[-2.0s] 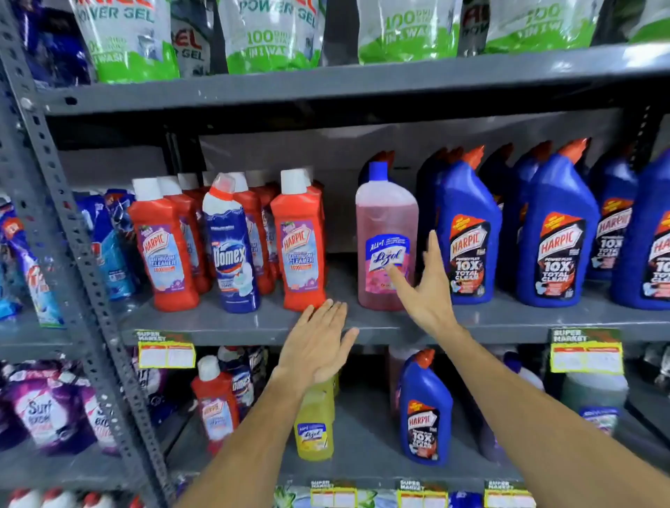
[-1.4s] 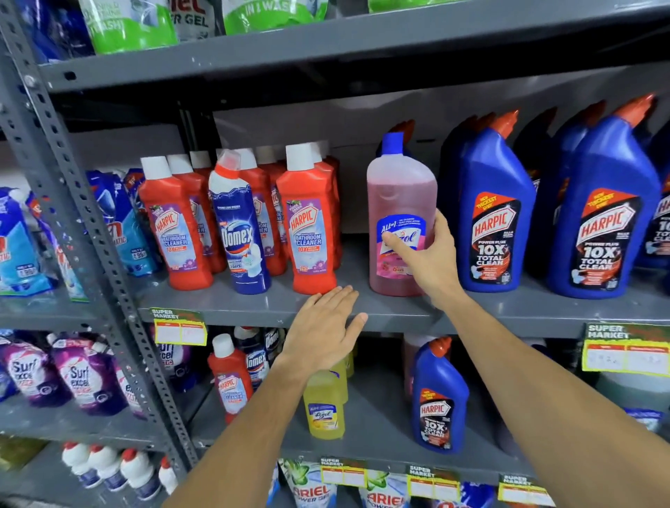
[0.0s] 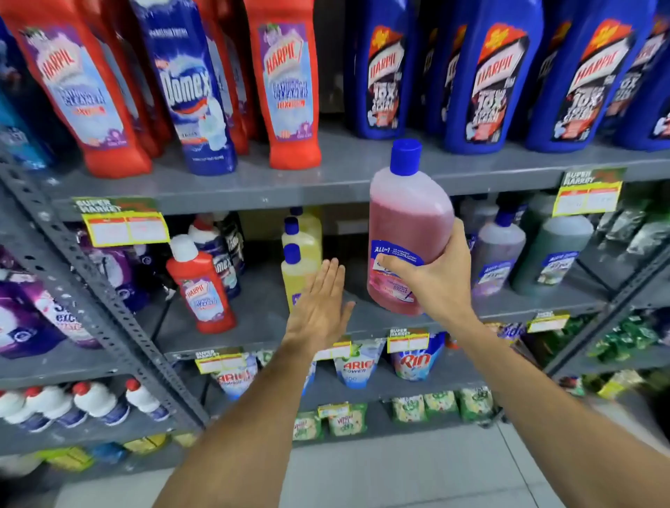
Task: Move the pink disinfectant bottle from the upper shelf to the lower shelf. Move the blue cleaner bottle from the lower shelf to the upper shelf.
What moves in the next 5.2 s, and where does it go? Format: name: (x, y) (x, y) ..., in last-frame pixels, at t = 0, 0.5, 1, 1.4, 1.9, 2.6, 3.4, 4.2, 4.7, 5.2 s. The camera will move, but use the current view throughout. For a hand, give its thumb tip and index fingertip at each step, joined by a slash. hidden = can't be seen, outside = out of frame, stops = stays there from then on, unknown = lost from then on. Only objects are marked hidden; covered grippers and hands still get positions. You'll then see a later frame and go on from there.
pink Lizol disinfectant bottle: (409, 236) (392, 280) (445, 288) (467, 270) (459, 258) (461, 272) stops
blue Harpic cleaner bottle: (418, 259) (418, 259) (418, 259) (418, 259) (418, 259) (418, 259) (410, 267) (420, 236) (446, 18) (410, 66)
left hand: (352, 299)/(338, 266) (358, 333)/(348, 309) (375, 322)/(355, 305) (375, 323)/(356, 303) (378, 320)/(357, 301) (377, 323)/(355, 305) (375, 324)/(357, 300) (354, 231)/(327, 198) (351, 187)/(337, 157) (347, 181)/(342, 168)
right hand: (382, 260)/(428, 219) (374, 294)/(407, 271) (425, 302)/(458, 283) (447, 278)/(483, 268) (442, 270)/(471, 260) (437, 276)/(462, 248) (401, 277)/(423, 252) (416, 270)/(432, 235) (439, 56)/(468, 15) (403, 80)/(425, 51)

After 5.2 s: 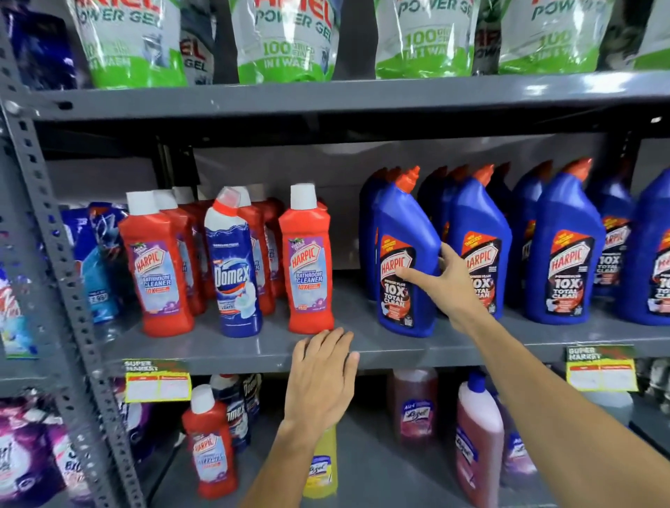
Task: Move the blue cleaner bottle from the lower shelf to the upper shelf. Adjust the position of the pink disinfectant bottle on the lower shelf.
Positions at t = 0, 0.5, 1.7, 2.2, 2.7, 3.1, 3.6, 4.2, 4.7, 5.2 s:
pink Lizol disinfectant bottle: (478, 442) (478, 442) (478, 442) (478, 442) (478, 442) (485, 427) (470, 426) (434, 421) (424, 424) (419, 423)
blue Harpic cleaner bottle: (405, 257) (400, 253) (394, 251) (395, 251) (395, 312) stops
left hand: (353, 351)/(351, 335) (354, 351)/(350, 336) (353, 351)/(350, 334) (357, 352)/(349, 331) (414, 443)/(399, 399) (407, 493)/(384, 461) (386, 502)/(371, 472) stops
right hand: (397, 273)/(415, 250) (394, 316)/(417, 280) (397, 312)/(413, 284) (402, 303)/(422, 275) (475, 373)/(495, 352) (470, 439)/(499, 406) (454, 463)/(482, 437) (436, 489)/(442, 463) (432, 494)/(440, 462) (438, 489)/(435, 456)

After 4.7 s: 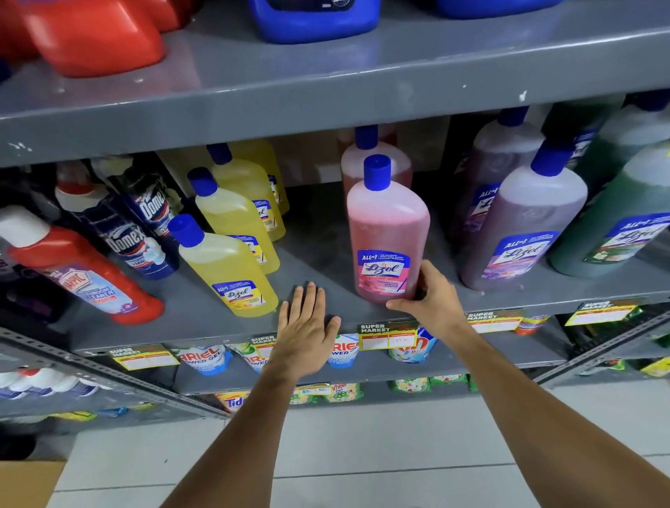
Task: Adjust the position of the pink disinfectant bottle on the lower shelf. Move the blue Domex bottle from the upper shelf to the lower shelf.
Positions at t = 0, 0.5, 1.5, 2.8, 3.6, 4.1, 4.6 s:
pink Lizol disinfectant bottle: (386, 233) (382, 231) (383, 231) (370, 208) stops
left hand: (335, 315)/(318, 285) (335, 318)/(318, 286) (336, 315)/(319, 286) outside outside outside outside
right hand: (387, 305)/(403, 272) (395, 299)/(398, 265) (390, 297)/(404, 265) outside outside outside outside

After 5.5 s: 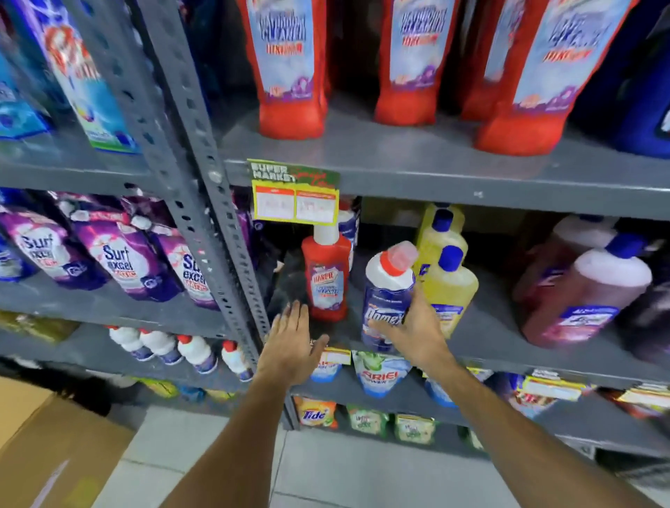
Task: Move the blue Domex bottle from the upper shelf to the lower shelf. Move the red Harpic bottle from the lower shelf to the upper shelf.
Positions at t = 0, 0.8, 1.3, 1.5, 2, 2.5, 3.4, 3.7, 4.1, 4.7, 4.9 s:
blue Domex bottle: (387, 299) (376, 260) stops
red Harpic bathroom cleaner bottle: (327, 272) (327, 272) (327, 272) (327, 272) (327, 272) (344, 293) outside outside outside (418, 2) (418, 5)
left hand: (324, 332)/(301, 301) (318, 332)/(297, 305) (319, 333)/(298, 307) (319, 332)/(298, 307) (317, 333)/(298, 306) (315, 332)/(298, 305) (309, 202)/(270, 152) (324, 172)/(295, 145) (318, 174)/(294, 150) stops
right hand: (370, 325)/(393, 289) (362, 279)/(389, 255) (363, 309)/(383, 285) (364, 326)/(369, 311) (320, 288)/(334, 260) (335, 316)/(348, 284) (408, 50)/(426, 6) (413, 15)/outside (412, 27)/outside (395, 144)/(440, 75) (389, 144)/(434, 79)

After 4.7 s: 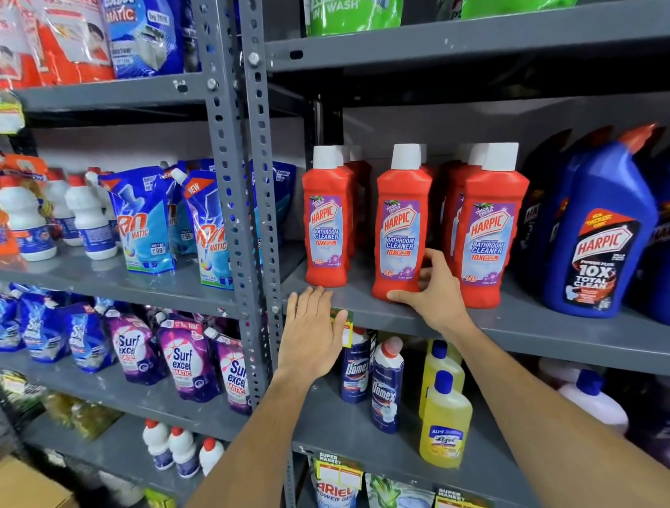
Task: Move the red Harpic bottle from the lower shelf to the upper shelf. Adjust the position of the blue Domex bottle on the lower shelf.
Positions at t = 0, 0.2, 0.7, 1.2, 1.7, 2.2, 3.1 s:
blue Domex bottle: (386, 385) (386, 385) (386, 385) (386, 385) (386, 385) (386, 385) (355, 385)
red Harpic bathroom cleaner bottle: (400, 225) (400, 226) (400, 224) (400, 223) (393, 286) stops
left hand: (340, 311)/(327, 293) (339, 312)/(328, 295) (340, 311)/(328, 292) (340, 311)/(328, 292) (340, 377)/(313, 342) (336, 454)/(321, 423) (330, 454)/(315, 424)
right hand: (390, 296)/(418, 258) (386, 296)/(414, 259) (383, 294)/(413, 256) (384, 293)/(414, 255) (380, 338)/(404, 319) (364, 399)/(403, 379) (341, 412)/(356, 392)

